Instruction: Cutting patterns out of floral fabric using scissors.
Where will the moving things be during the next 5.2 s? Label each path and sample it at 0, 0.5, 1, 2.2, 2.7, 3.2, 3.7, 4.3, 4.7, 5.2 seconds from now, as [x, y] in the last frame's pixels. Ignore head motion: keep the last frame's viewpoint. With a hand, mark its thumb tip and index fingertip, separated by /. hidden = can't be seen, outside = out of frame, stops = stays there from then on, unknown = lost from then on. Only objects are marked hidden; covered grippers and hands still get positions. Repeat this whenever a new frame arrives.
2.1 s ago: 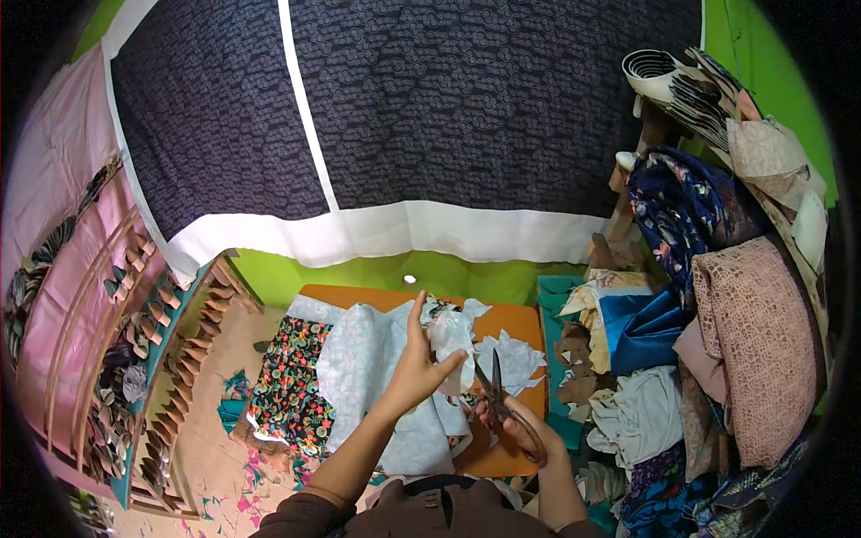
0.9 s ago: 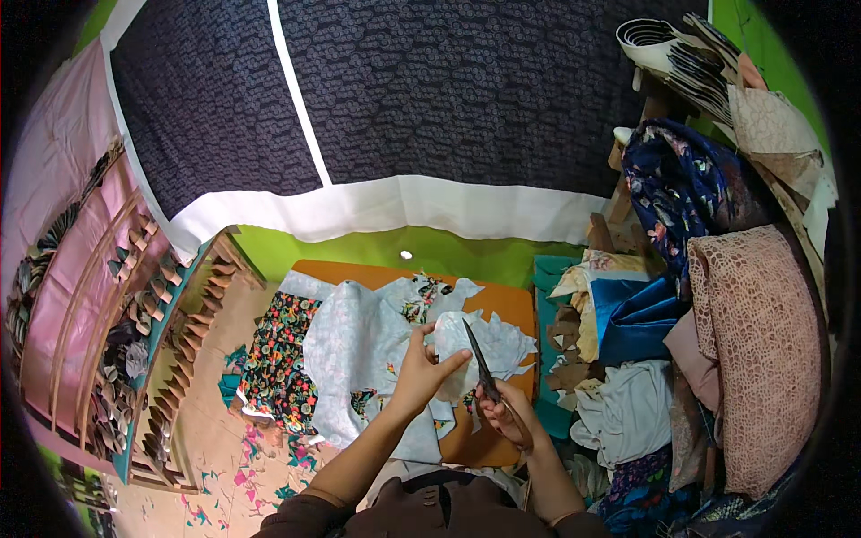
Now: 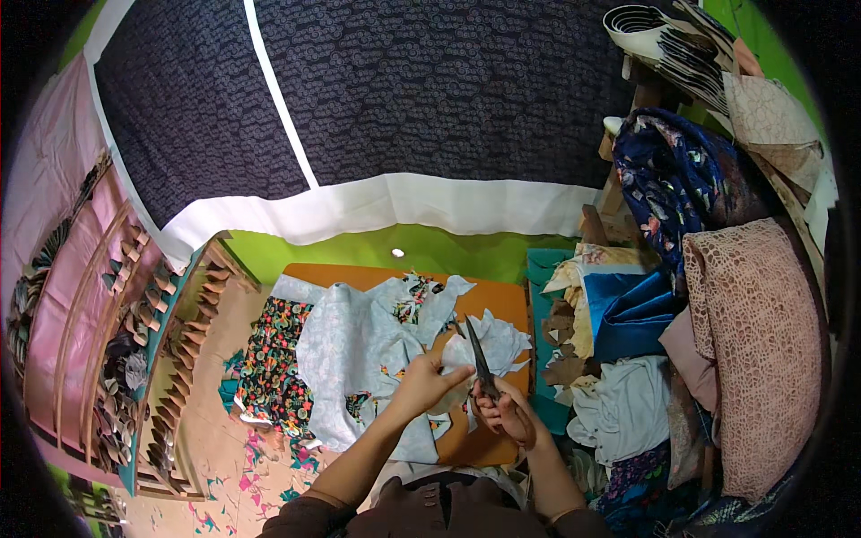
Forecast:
large metal scissors: [487, 383] [485, 387] [482, 387] [484, 385] [483, 384] [487, 393] [476, 402] [476, 407] stops
small pale floral fabric piece: [457, 360] [447, 359] [444, 362] [446, 366] [446, 368] [454, 365] [452, 387] [451, 393] stops
left hand: [469, 370]/[458, 373] [456, 350]/[449, 364] [461, 357]/[447, 366] [463, 360]/[445, 371] [465, 364]/[448, 372] [462, 358]/[452, 358] [462, 370]/[455, 376] [460, 378]/[452, 390] [462, 385]/[450, 400] [467, 393]/[451, 406]
right hand: [510, 394]/[477, 393] [495, 382]/[475, 395] [488, 385]/[475, 397] [488, 380]/[476, 392] [485, 382]/[474, 392] [489, 388]/[477, 397] [489, 416]/[466, 408] [480, 420]/[465, 412] [484, 422]/[466, 419] [486, 424]/[474, 423]

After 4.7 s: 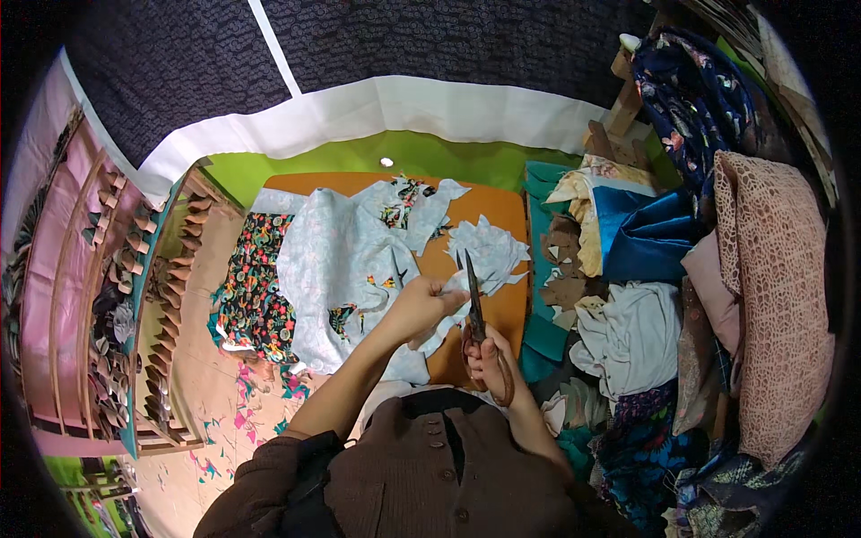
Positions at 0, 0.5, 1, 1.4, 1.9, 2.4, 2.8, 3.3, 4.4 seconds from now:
large metal scissors: [478, 325] [483, 327] [487, 329] [506, 312] [489, 295] [490, 267] [477, 248] [467, 318] [475, 324]
small pale floral fabric piece: [452, 307] [454, 310] [456, 314] [442, 314] [454, 292] [454, 309] [454, 295] [425, 274] [431, 278]
left hand: [462, 296]/[448, 313] [467, 306]/[449, 321] [469, 315]/[453, 326] [456, 296]/[447, 314] [433, 277]/[441, 279] [448, 327]/[449, 317] [447, 301]/[450, 302] [437, 282]/[412, 283] [450, 292]/[429, 285]
right hand: [488, 340]/[465, 336] [489, 342]/[474, 341] [504, 345]/[478, 344] [522, 317]/[493, 325] [466, 311]/[466, 302] [481, 287]/[478, 271] [468, 262]/[467, 259] [485, 324]/[456, 333] [500, 341]/[463, 337]

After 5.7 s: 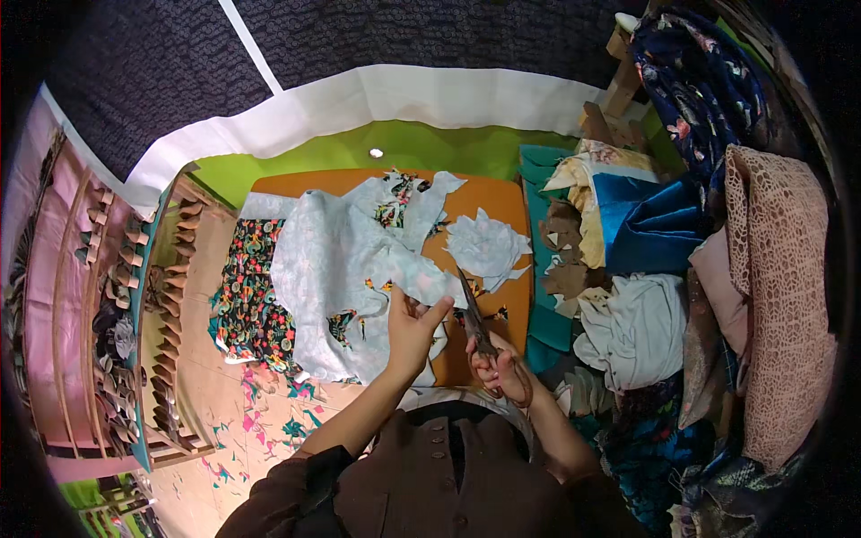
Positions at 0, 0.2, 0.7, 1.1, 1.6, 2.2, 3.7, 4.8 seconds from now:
large metal scissors: [479, 332] [477, 333] [466, 337] [458, 340] [456, 346] [451, 344] [416, 334] [401, 339]
small pale floral fabric piece: [429, 285] [426, 283] [425, 296] [416, 303] [417, 314] [409, 314] [382, 295] [370, 291]
left hand: [449, 299]/[424, 283] [445, 297]/[420, 282] [448, 314]/[386, 265] [439, 324]/[370, 272] [435, 340]/[378, 271] [427, 337]/[377, 274] [398, 329]/[337, 252] [387, 313]/[349, 273]
right hand: [511, 356]/[469, 348] [506, 346]/[468, 351] [475, 364]/[463, 352] [471, 359]/[459, 357] [466, 356]/[459, 364] [464, 363]/[453, 362] [446, 352]/[409, 354] [412, 358]/[398, 350]

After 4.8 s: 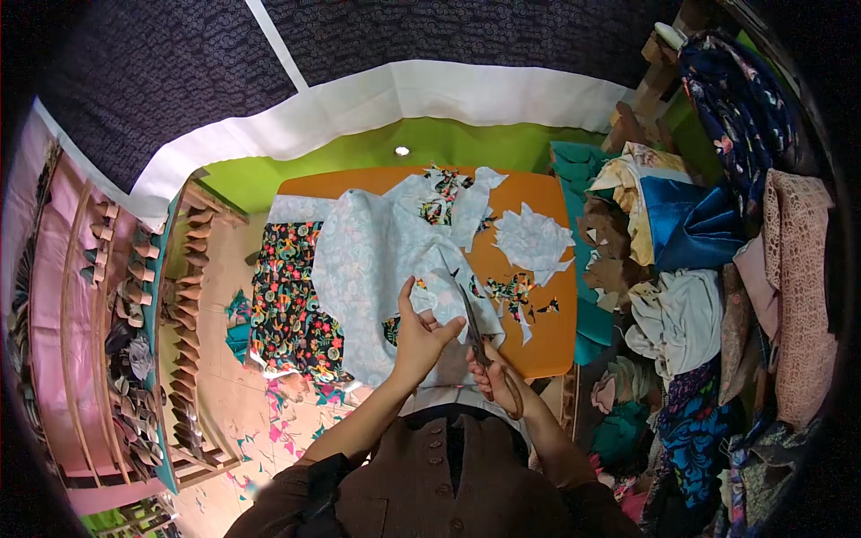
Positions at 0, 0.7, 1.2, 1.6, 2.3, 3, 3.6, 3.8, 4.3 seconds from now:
small pale floral fabric piece: [439, 299] [433, 304] [434, 314] [435, 320] [456, 312] [459, 313] [460, 341] [459, 328] [452, 300]
left hand: [461, 320]/[413, 281] [456, 323]/[408, 288] [457, 337]/[412, 291] [453, 346]/[415, 297] [463, 331]/[441, 303] [463, 327]/[454, 331] [455, 316]/[462, 327] [460, 311]/[463, 322] [445, 300]/[445, 304]
right hand: [497, 366]/[470, 357] [499, 344]/[472, 361] [499, 355]/[471, 368] [485, 356]/[477, 370] [503, 339]/[473, 356] [493, 347]/[476, 354] [487, 353]/[475, 352] [490, 351]/[477, 352] [505, 341]/[485, 355]

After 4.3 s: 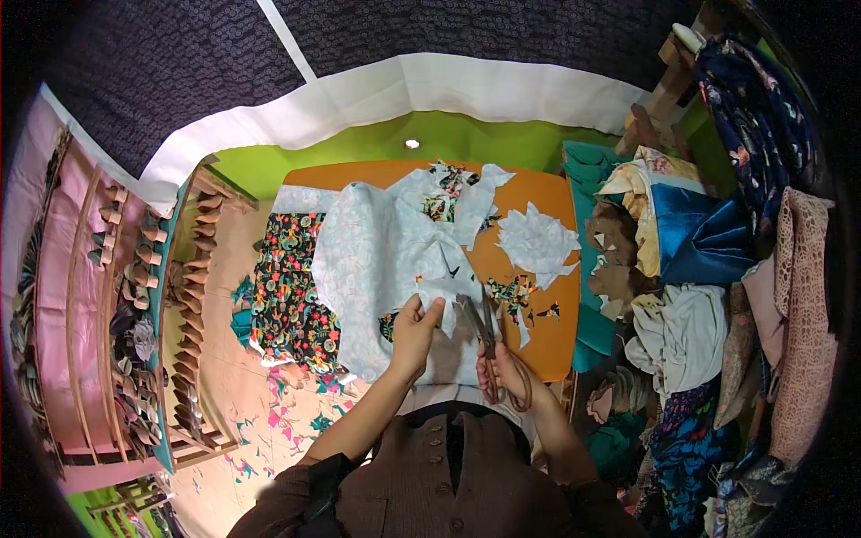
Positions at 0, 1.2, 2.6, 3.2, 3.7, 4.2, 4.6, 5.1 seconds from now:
large metal scissors: [487, 340] [476, 338] [458, 341] [438, 344] [440, 346] [434, 347] [435, 351] [431, 342]
small pale floral fabric piece: [448, 300] [446, 318] [435, 325] [418, 334] [417, 336] [412, 329] [410, 327] [410, 314]
left hand: [441, 300]/[441, 303] [457, 313]/[450, 313] [444, 315]/[425, 327] [425, 320]/[407, 331] [424, 330]/[409, 334] [419, 321]/[405, 328] [418, 320]/[403, 332] [415, 309]/[412, 311]
right hand: [500, 345]/[479, 357] [496, 344]/[470, 354] [457, 353]/[450, 345] [441, 358]/[431, 357] [436, 358]/[434, 357] [438, 356]/[430, 363] [438, 356]/[426, 369] [430, 353]/[423, 344]

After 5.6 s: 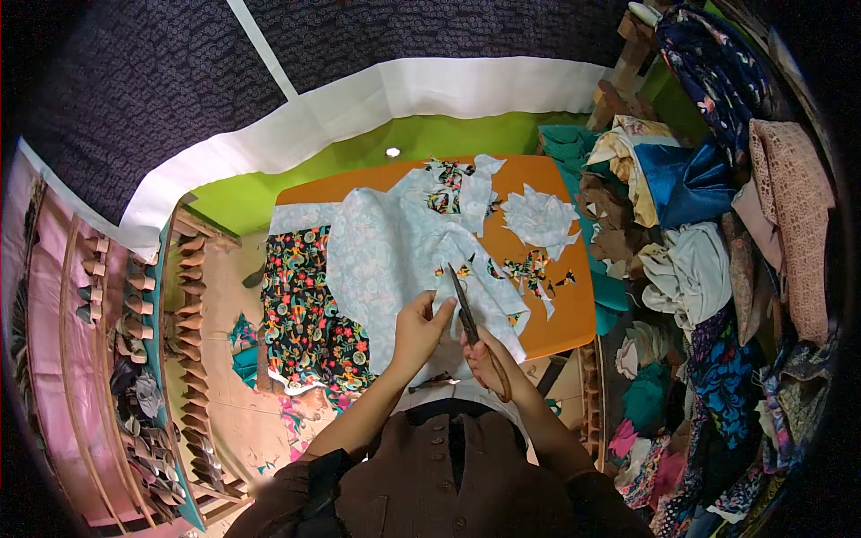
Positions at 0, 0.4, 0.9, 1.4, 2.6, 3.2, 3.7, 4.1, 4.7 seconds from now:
left hand: [450, 300]/[445, 305] [453, 303]/[447, 307] [441, 292]/[437, 294] [452, 301]/[435, 318] [452, 302]/[445, 314] [457, 304]/[442, 322] [456, 309]/[437, 326] [456, 311]/[438, 322] [458, 301]/[455, 306]

